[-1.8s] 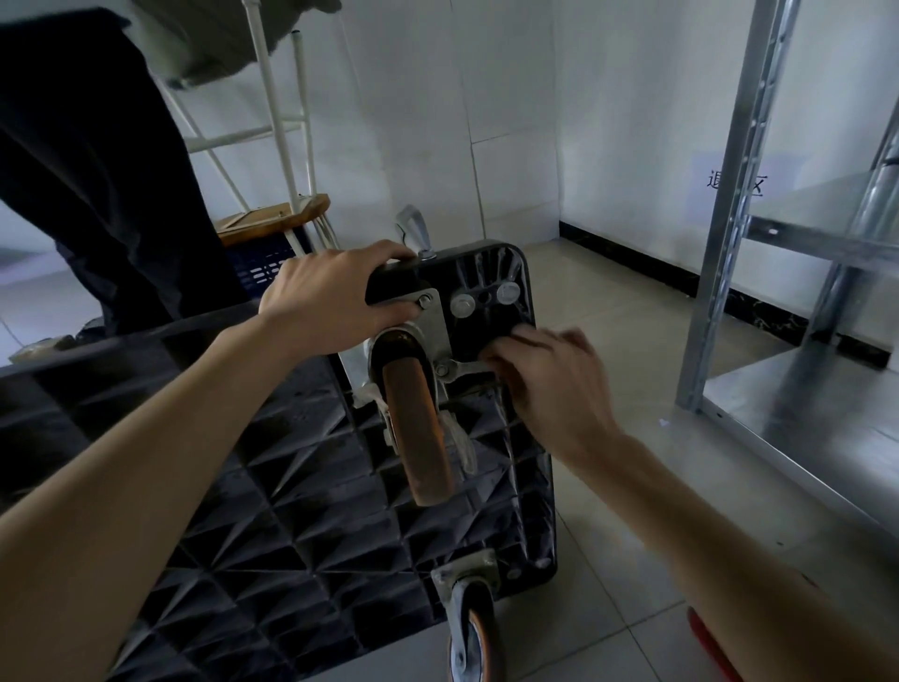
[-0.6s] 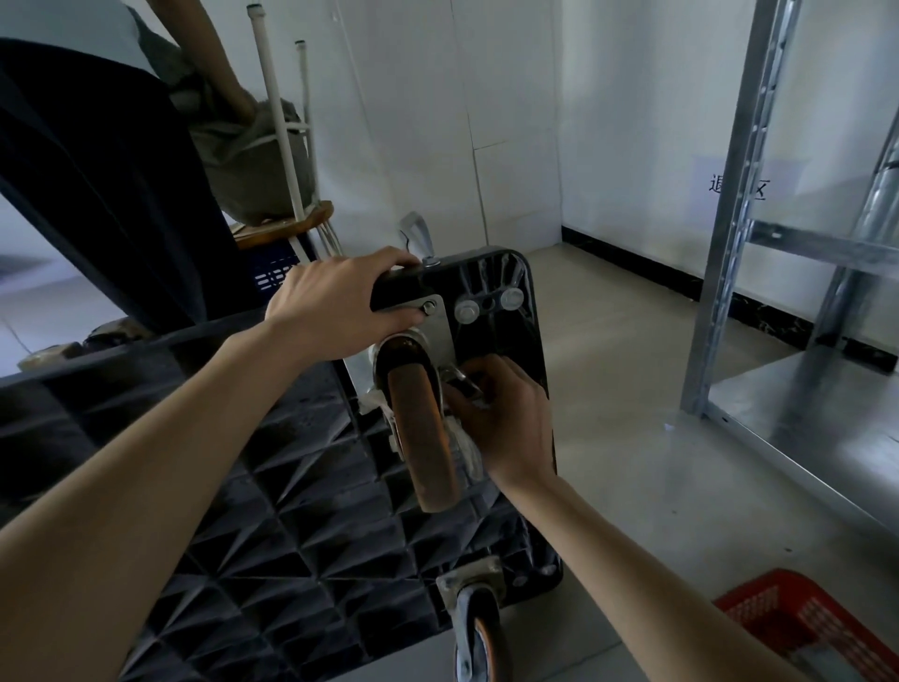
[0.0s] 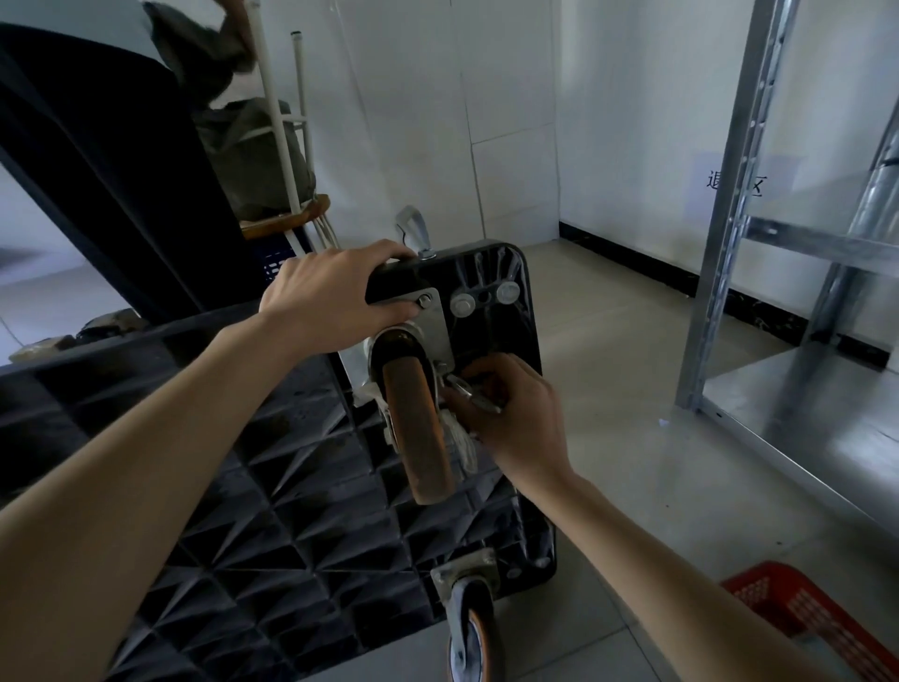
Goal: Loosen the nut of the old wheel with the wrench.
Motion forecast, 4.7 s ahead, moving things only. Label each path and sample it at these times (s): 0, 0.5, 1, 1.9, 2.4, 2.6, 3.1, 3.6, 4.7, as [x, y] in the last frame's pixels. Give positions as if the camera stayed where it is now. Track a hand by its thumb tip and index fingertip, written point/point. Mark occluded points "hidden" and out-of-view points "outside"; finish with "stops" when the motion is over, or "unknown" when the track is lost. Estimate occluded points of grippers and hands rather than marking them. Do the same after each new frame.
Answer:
silver open-end wrench: [475, 395] [515, 444] [525, 561] outside outside outside hidden hidden hidden
left hand: [421, 299]/[411, 243] [425, 304]/[412, 244] [376, 522]/[365, 452] outside outside/[479, 679] [431, 629]/[424, 562] [309, 337]/[309, 255] [407, 294]/[395, 231] [412, 296]/[401, 254]
right hand: [447, 395]/[463, 379] [505, 447]/[516, 438] [528, 559]/[533, 551] outside [549, 677]/[548, 650] [536, 584]/[536, 562] [481, 403]/[475, 384] [456, 385]/[455, 346] [441, 380]/[439, 361]

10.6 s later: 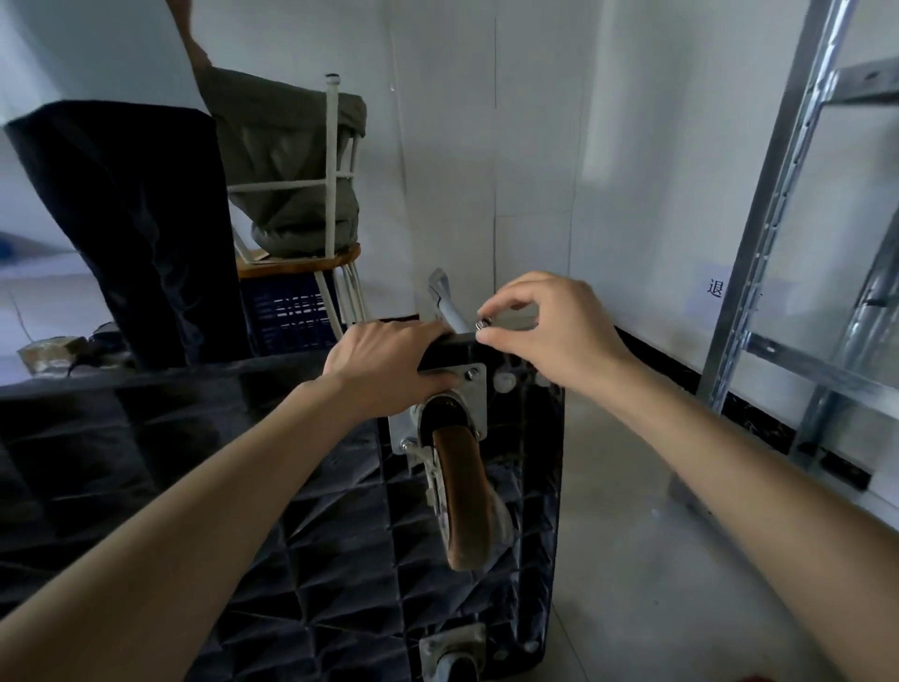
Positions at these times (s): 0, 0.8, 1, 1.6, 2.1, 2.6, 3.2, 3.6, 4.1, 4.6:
small steel hex nut: [482, 325] [465, 334] stops
left hand: [462, 371]/[454, 328] [464, 370]/[458, 326] [463, 370]/[458, 325] [463, 369]/[457, 322] [430, 378]/[421, 329] [397, 381]/[391, 328] [397, 379]/[391, 329] [396, 378]/[390, 328] [393, 380]/[388, 332] [376, 424]/[362, 349]
right hand: [478, 331]/[482, 317] [462, 343]/[461, 326] [460, 346]/[461, 330] [471, 368]/[466, 316] [457, 384]/[464, 300] [470, 400]/[460, 307] [472, 397]/[441, 328] [474, 395]/[446, 314] [491, 380]/[463, 303] [532, 453]/[519, 378]

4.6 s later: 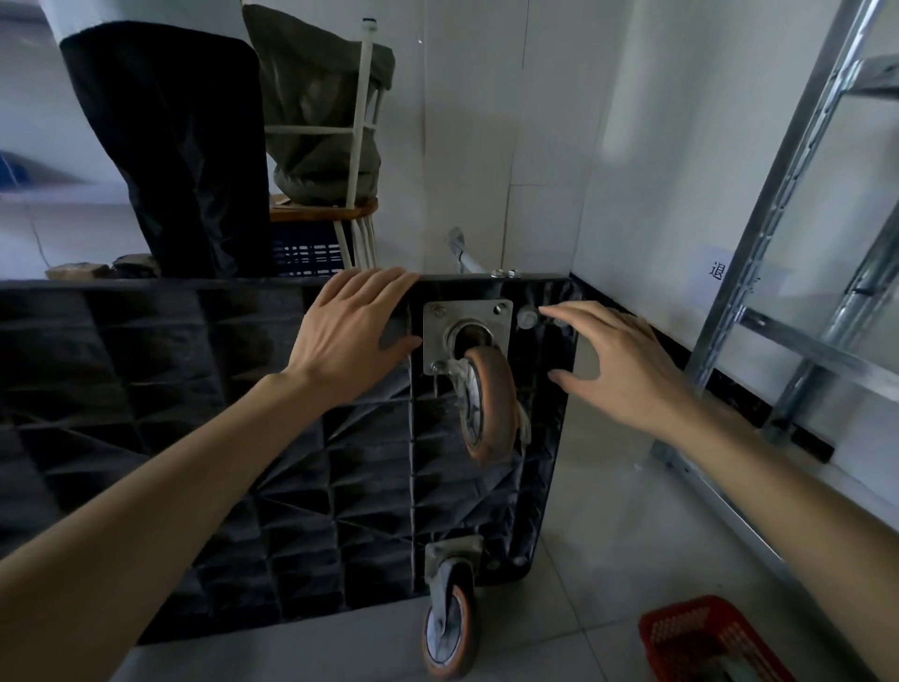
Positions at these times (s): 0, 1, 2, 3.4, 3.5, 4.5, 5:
silver open-end wrench: hidden outside [506, 655] [390, 381] [390, 378] [390, 389] [403, 401]
left hand: [417, 338]/[409, 272] outside/[433, 634] [474, 677]/[471, 630] [377, 390]/[378, 401] [378, 389]/[378, 399] [383, 392]/[382, 401] [396, 410]/[391, 425]
right hand: [550, 372]/[544, 308] outside/[516, 662] [506, 675]/[515, 665] [470, 304]/[465, 250] [473, 311]/[462, 265] [476, 301]/[462, 269] [476, 304]/[462, 271]

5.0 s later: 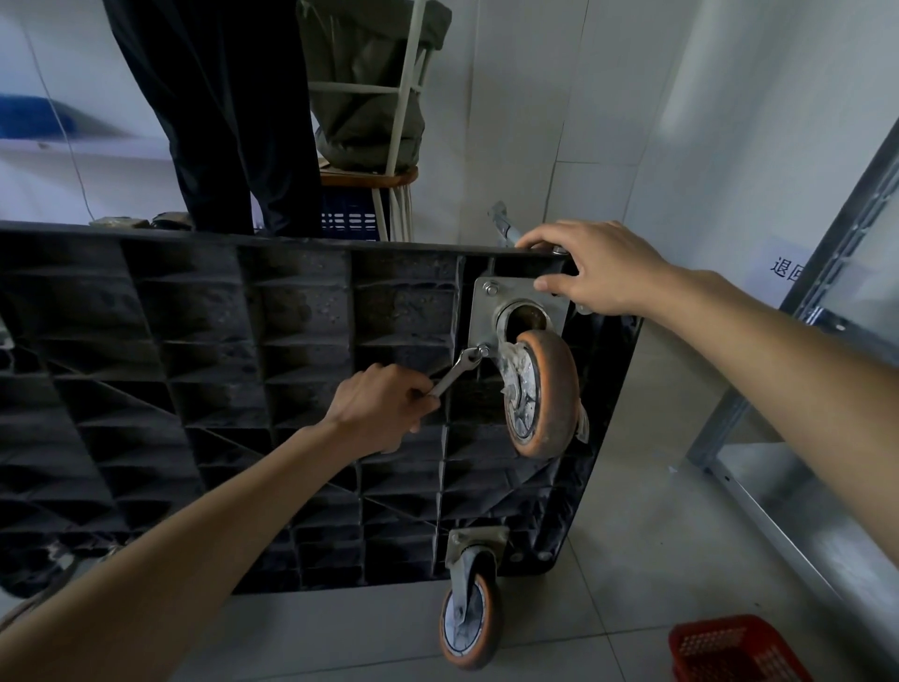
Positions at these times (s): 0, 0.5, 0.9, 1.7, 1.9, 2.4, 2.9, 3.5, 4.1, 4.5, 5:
silver open-end wrench: [442, 384] [443, 382] [443, 377] [466, 399] [460, 398] [439, 380] [428, 357] [461, 398] [427, 365] [426, 355] [458, 389]
left hand: [435, 393]/[428, 408] [435, 391]/[431, 405] [440, 379]/[430, 395] [468, 413]/[468, 431] [458, 412]/[456, 430] [434, 386]/[432, 404] [427, 356]/[421, 369] [455, 416]/[459, 435] [422, 365]/[410, 384] [422, 353]/[411, 374] [456, 401]/[453, 425]

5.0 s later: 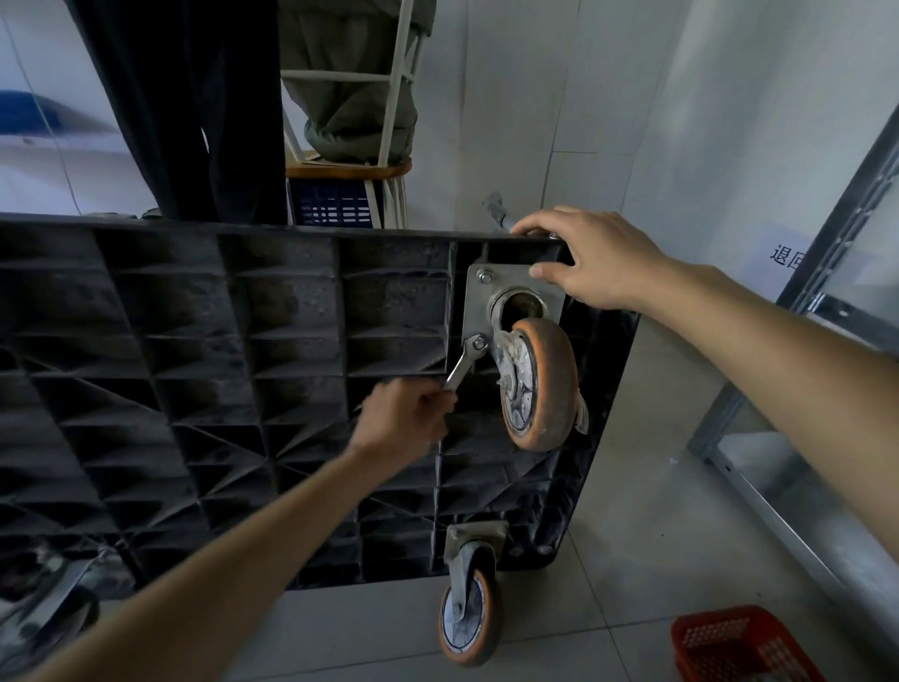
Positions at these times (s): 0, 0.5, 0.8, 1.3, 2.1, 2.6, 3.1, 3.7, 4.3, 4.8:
silver open-end wrench: [452, 381] [434, 381] [419, 353] [421, 334] [436, 394] [423, 356] [423, 341] [442, 386] [411, 358] [426, 343]
left hand: [450, 394]/[447, 418] [427, 393]/[424, 416] [417, 348]/[417, 353] [420, 330]/[415, 337] [433, 407]/[438, 425] [418, 355]/[402, 379] [425, 333]/[422, 332] [440, 393]/[439, 415] [408, 356]/[395, 378] [431, 336]/[426, 336]

